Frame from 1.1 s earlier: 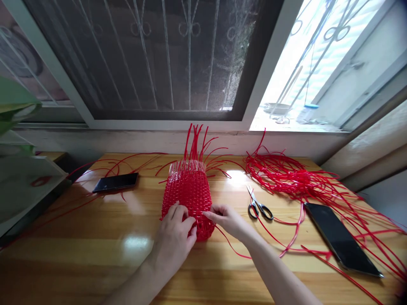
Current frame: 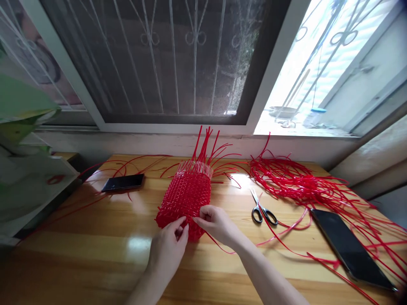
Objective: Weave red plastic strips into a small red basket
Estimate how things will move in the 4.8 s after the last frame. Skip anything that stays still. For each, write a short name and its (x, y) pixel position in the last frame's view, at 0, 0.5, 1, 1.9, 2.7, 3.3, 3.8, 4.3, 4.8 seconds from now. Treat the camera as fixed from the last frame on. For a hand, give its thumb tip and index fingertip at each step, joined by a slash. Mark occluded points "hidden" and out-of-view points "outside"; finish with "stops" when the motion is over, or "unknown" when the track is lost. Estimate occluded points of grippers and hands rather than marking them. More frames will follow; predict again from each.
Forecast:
long red plastic strip: (213, 241) (191, 223) (186, 221) (158, 203) (190, 220) (200, 221) (191, 223) (190, 222) (189, 228)
left hand: (185, 226)/(186, 219) (186, 221)/(183, 223) (188, 218)/(180, 225) (157, 197)/(154, 203) (175, 217)/(178, 217) (189, 223)/(188, 231) (181, 214)/(174, 223) (171, 219)/(165, 227) (158, 226)/(153, 234)
right hand: (195, 219)/(207, 225) (196, 223)/(204, 229) (191, 220)/(196, 228) (183, 225)/(183, 200) (194, 219)/(197, 219) (209, 213)/(217, 219) (209, 216)/(217, 225) (216, 210)/(219, 215) (218, 201)/(225, 211)

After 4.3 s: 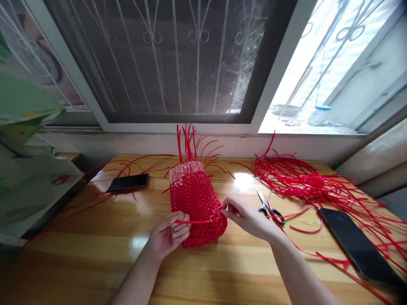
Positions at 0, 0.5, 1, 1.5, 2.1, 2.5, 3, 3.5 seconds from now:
long red plastic strip: (198, 222) (196, 228) (190, 220) (244, 197) (232, 210) (227, 219) (210, 224) (178, 226)
left hand: (180, 219)/(173, 227) (167, 226)/(161, 234) (166, 220)/(164, 232) (191, 217)/(189, 213) (194, 219)/(193, 200) (194, 219)/(193, 200) (194, 221)/(191, 200) (196, 222)/(185, 197)
right hand: (223, 210)/(227, 215) (224, 201)/(232, 211) (201, 223)/(193, 213) (229, 200)/(226, 208) (243, 235)/(229, 209) (224, 226)/(221, 237) (219, 228)/(215, 225) (194, 235)/(186, 224)

